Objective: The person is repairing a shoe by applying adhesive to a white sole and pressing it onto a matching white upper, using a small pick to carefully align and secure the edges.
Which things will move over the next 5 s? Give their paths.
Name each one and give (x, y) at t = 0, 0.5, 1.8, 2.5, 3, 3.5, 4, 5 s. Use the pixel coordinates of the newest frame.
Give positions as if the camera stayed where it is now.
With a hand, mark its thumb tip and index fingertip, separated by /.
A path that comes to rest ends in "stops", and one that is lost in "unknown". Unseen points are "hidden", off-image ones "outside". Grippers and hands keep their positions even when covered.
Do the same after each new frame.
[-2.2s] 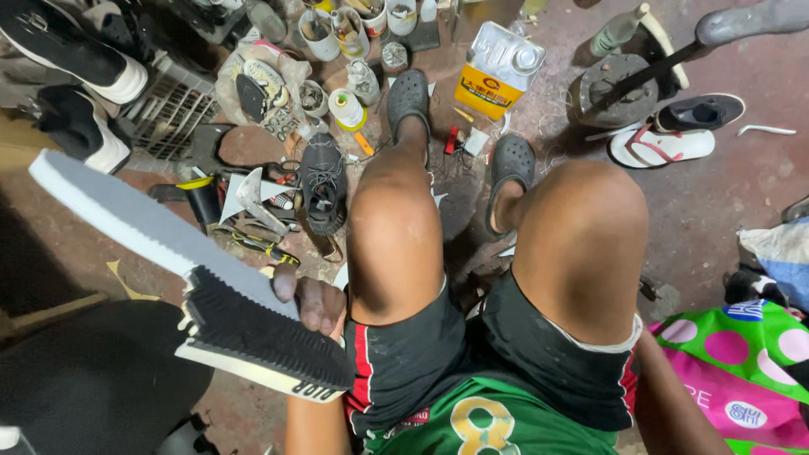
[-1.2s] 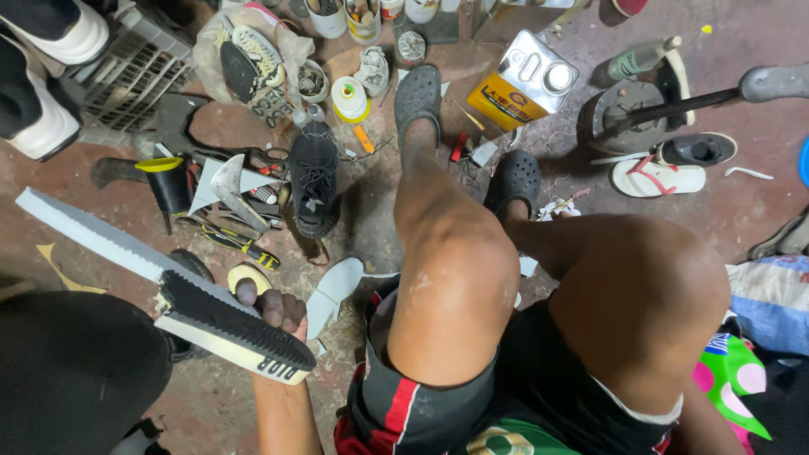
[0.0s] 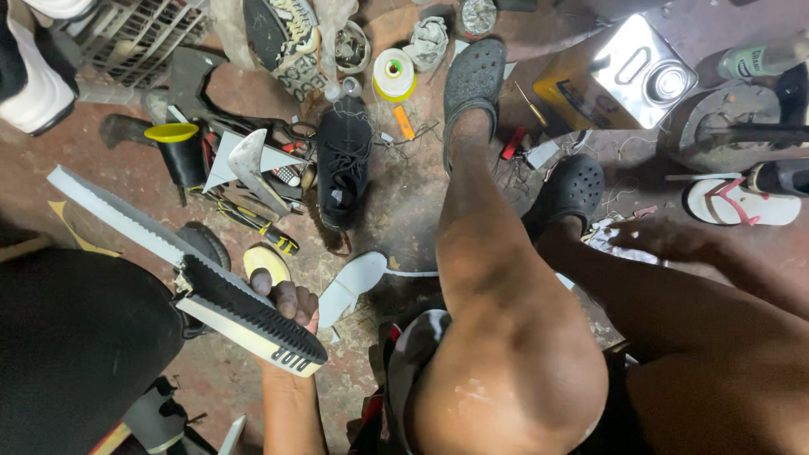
white shoe sole: (157, 239) (170, 221) (320, 305) (645, 430) (630, 425) (624, 434) (616, 424) (580, 401)
black and cream gridded heel piece: (248, 316) (248, 299) (409, 392) outside outside outside outside outside
thin wooden pick: hidden hidden (626, 174) outside outside outside outside outside
left hand: (248, 298)/(262, 292) (249, 280)/(261, 276) (372, 435)/(373, 361) outside outside outside outside outside
right hand: (581, 174)/(584, 150) (383, 109)/(384, 93) (640, 194)/(651, 190) outside outside outside outside outside

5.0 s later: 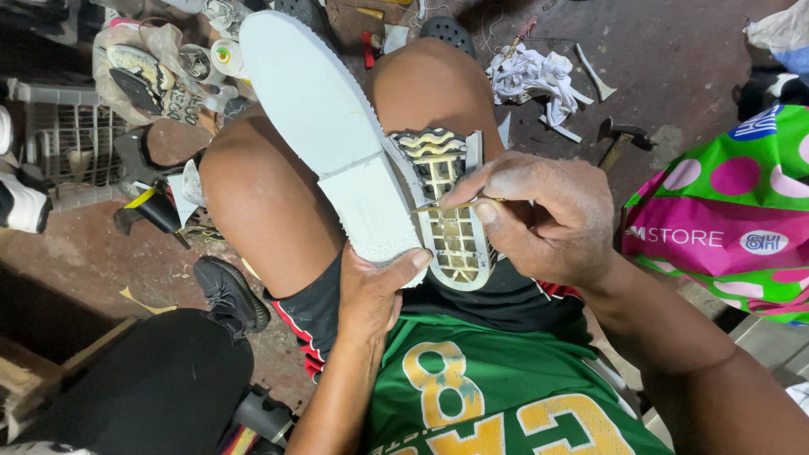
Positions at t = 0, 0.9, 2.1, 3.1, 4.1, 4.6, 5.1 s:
white shoe sole: (341, 154) (335, 156) (334, 154) (338, 151) (335, 153) (327, 151) (302, 140)
black and cream gridded heel piece: (449, 209) (444, 207) (438, 204) (442, 201) (439, 202) (429, 196) (411, 197)
thin wooden pick: (470, 201) (446, 166) (452, 201) (464, 202) (433, 183) (498, 246) hidden
left hand: (425, 256)/(406, 212) (422, 254)/(405, 213) (419, 254)/(400, 212) (422, 252)/(405, 209) (422, 251)/(404, 208) (412, 248)/(395, 205) (393, 247)/(375, 196)
right hand: (476, 196)/(485, 186) (459, 169)/(468, 168) (461, 201)/(468, 198) (480, 211)/(487, 210) (451, 193)/(465, 185) (528, 231)/(534, 232) (474, 254)/(466, 217)

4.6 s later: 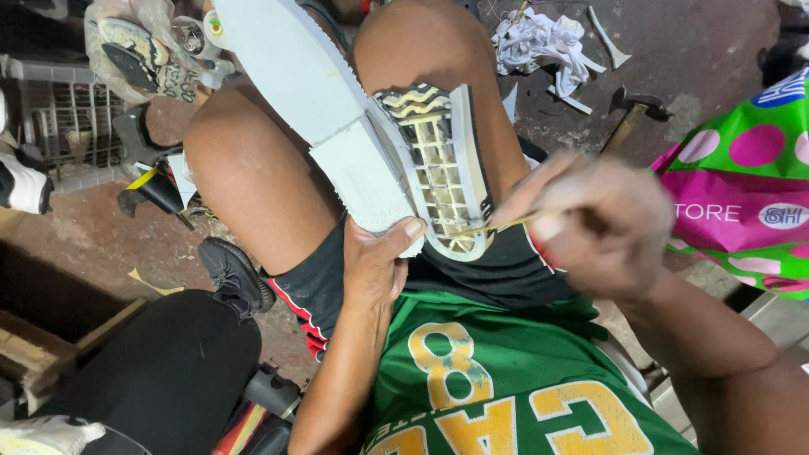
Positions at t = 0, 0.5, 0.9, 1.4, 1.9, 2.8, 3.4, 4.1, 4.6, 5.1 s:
white shoe sole: (331, 123) (305, 109) (240, 122) (137, 98) outside outside outside outside outside outside
black and cream gridded heel piece: (437, 172) (419, 173) (459, 155) (326, 364) (283, 14) (356, 26) (368, 43) (317, 76) stops
thin wooden pick: (512, 222) hidden hidden hidden hidden hidden hidden hidden outside outside
left hand: (418, 226)/(402, 181) (399, 224)/(380, 172) (281, 275)/(339, 174) (159, 233)/(239, 141) (55, 47)/(155, 34) outside outside outside/(156, 1) outside outside
right hand: (544, 207)/(551, 208) (485, 231)/(477, 193) (539, 174)/(490, 138) (545, 140)/(480, 128) (390, 11)/(388, 29) (380, 50)/(381, 69) (388, 67)/(390, 87) outside unknown

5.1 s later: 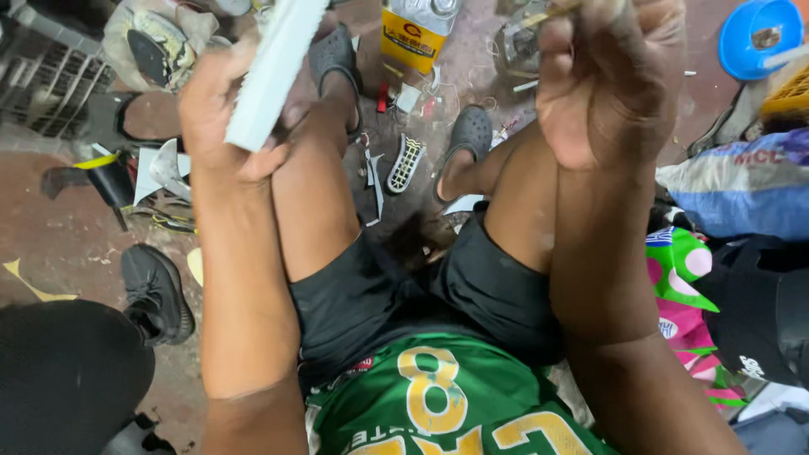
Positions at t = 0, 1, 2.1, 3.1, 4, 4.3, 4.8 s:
white shoe sole: (288, 35) (403, 11) (402, 21) (404, 27) (401, 36) stops
thin wooden pick: (551, 14) (462, 92) (409, 171) (446, 126) (494, 74) (483, 83) (499, 65)
left hand: (237, 44)/(302, 57) (321, 88)/(373, 77) (326, 96)/(378, 70) (331, 102)/(374, 74) (330, 107)/(358, 81) stops
right hand: (607, 16)/(595, 21) (462, 93)/(445, 77) (365, 149)/(365, 143) (406, 108)/(411, 96) (449, 57)/(460, 42) (438, 64)/(451, 43) (452, 47)/(465, 32)

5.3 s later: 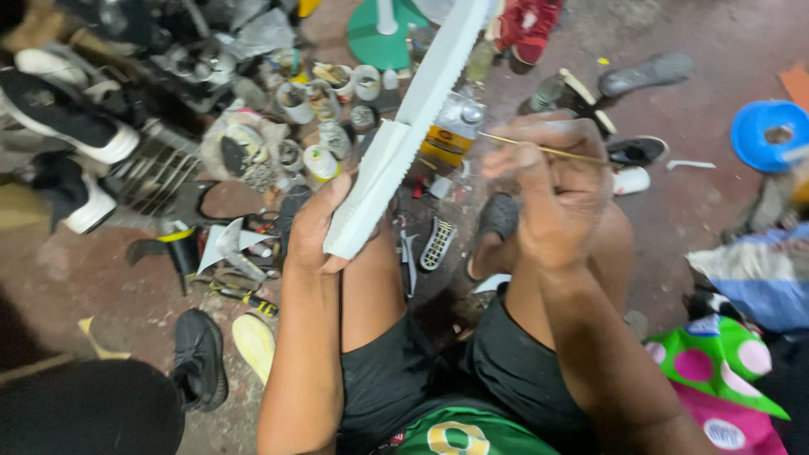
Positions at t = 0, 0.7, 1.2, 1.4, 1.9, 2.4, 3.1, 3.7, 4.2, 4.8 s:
white shoe sole: (404, 129) (272, 183) (290, 180) (359, 194) (348, 260) (323, 241) (363, 243) (363, 241) (369, 240) (362, 239)
thin wooden pick: (541, 148) (471, 184) (448, 199) (442, 211) (377, 217) (363, 205) (372, 167) (372, 173) (375, 170) (375, 180)
left hand: (337, 183)/(382, 169) (263, 240)/(297, 218) (285, 241)/(321, 211) (307, 249)/(344, 222) (290, 254)/(335, 237) (262, 320)/(288, 231) (279, 194)/(315, 170) (293, 193)/(321, 182) (297, 190)/(323, 179) (274, 189)/(315, 176)
right hand: (524, 147)/(525, 143) (454, 189)/(445, 184) (422, 209)/(418, 199) (417, 227)/(411, 215) (365, 246)/(353, 244) (344, 226)/(340, 217) (355, 187)/(352, 178) (351, 195)/(349, 186) (355, 193)/(352, 185) (355, 203)/(350, 194)

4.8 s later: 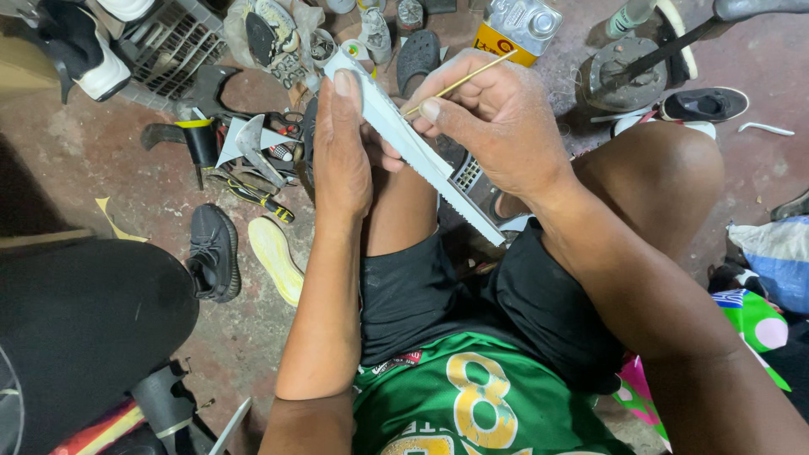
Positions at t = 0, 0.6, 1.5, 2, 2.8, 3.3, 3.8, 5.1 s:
white shoe sole: (423, 158) (413, 161) (381, 151) (390, 145) (390, 153) (398, 159) (394, 162) (394, 175)
thin wooden pick: (460, 82) (463, 103) (503, 83) (478, 98) (421, 193) (394, 207) (381, 205) (374, 204)
left hand: (332, 78)/(374, 73) (307, 72)/(366, 71) (243, 143)/(286, 100) (274, 190)/(290, 146) (311, 221)/(327, 181) (328, 224)/(317, 171) (333, 228)/(311, 171) (348, 247)/(310, 186)
right hand: (430, 110)/(424, 98) (433, 130)/(429, 118) (465, 101)/(467, 90) (440, 110)/(444, 100) (389, 215)/(381, 210) (378, 235)/(372, 229) (368, 229)/(363, 220) (357, 226)/(346, 217)

